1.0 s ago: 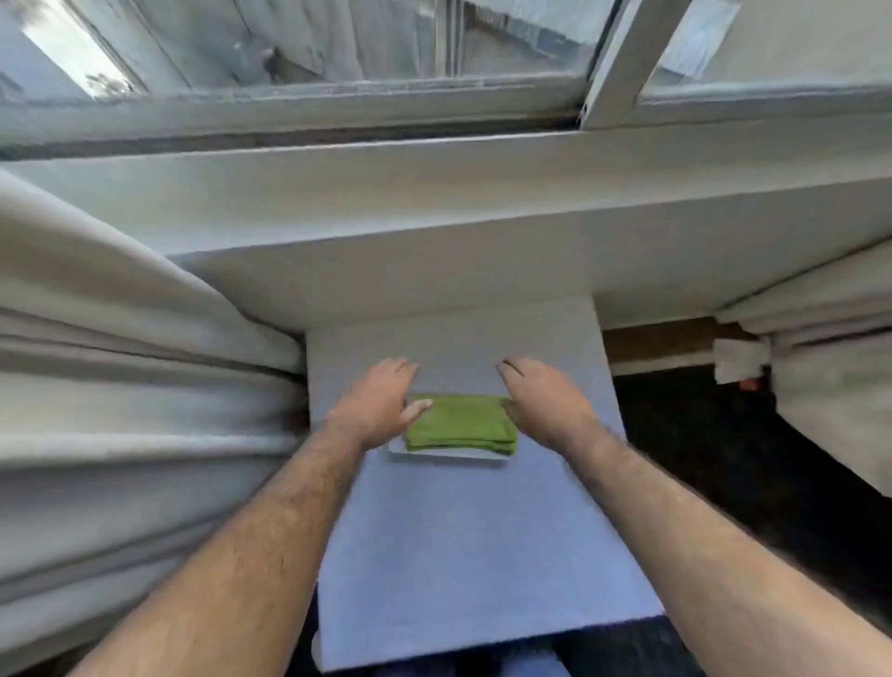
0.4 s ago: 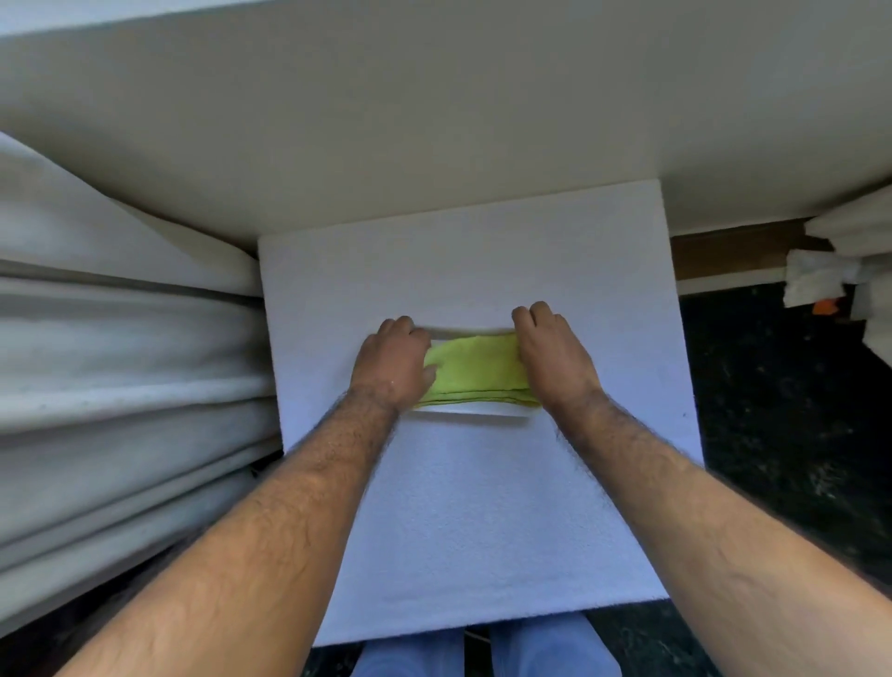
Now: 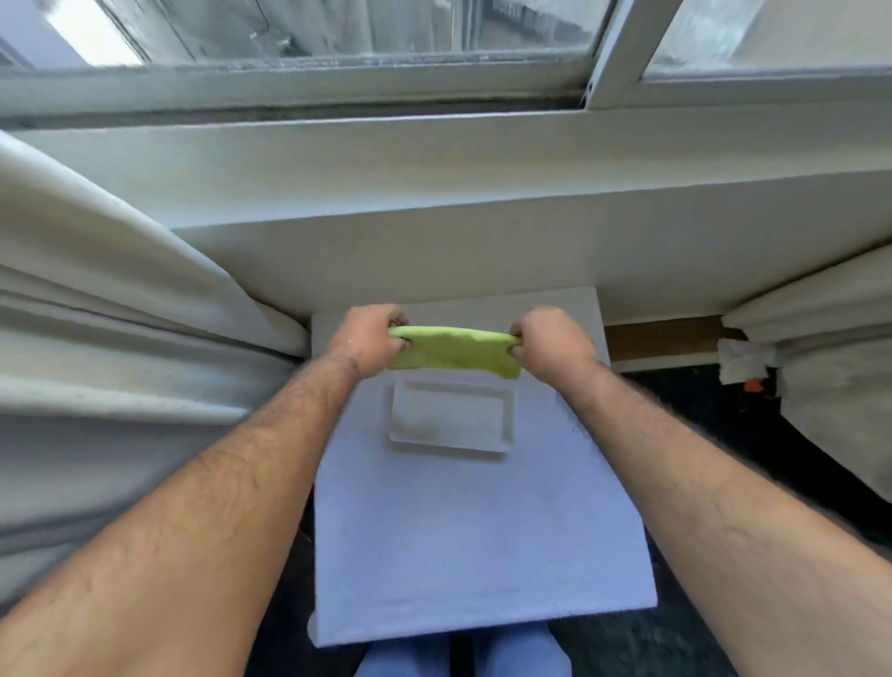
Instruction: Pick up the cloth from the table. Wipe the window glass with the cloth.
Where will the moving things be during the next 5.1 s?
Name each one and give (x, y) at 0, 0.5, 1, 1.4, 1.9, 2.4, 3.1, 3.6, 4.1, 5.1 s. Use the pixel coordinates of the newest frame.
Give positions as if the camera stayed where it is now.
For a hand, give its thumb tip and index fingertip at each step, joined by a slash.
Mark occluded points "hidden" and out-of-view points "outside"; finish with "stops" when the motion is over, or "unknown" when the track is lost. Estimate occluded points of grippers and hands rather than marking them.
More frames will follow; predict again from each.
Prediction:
left hand: (399, 345)/(404, 331) outside unknown

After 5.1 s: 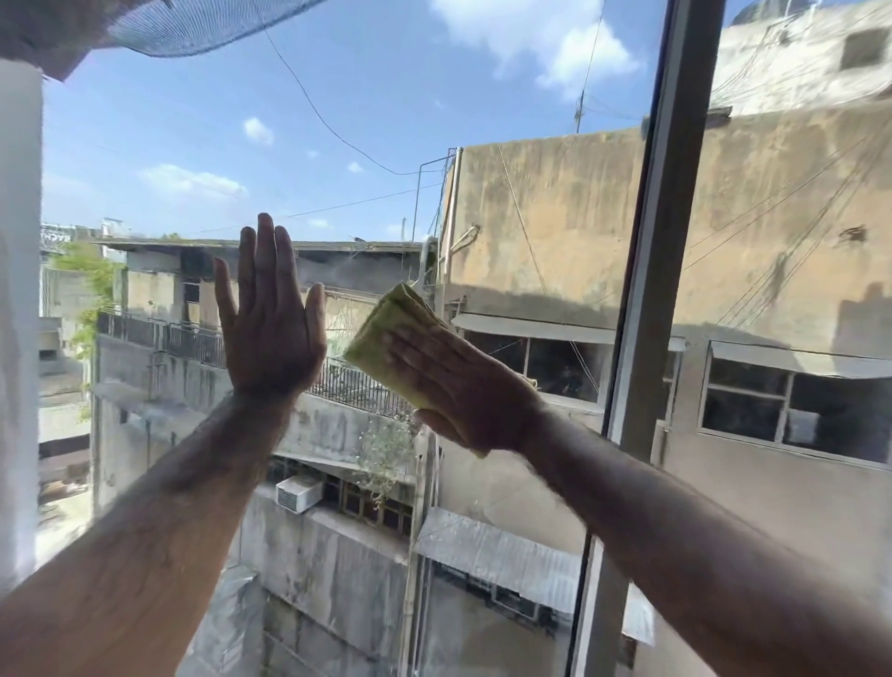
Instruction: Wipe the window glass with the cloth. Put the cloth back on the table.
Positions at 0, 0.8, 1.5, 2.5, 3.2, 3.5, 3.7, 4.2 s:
folded green cloth: (435, 368) (509, 284) (503, 314) (523, 326) (500, 628) outside outside outside
left hand: (308, 283)/(267, 228) (308, 283)/(265, 227) (313, 283)/(269, 227) (491, 278)/(484, 277) (434, 617)/(433, 592) outside outside outside
right hand: (411, 405)/(388, 353) (468, 289)/(500, 237) (466, 335)/(487, 274) (518, 349)/(577, 286) (547, 658)/(545, 631) outside outside outside

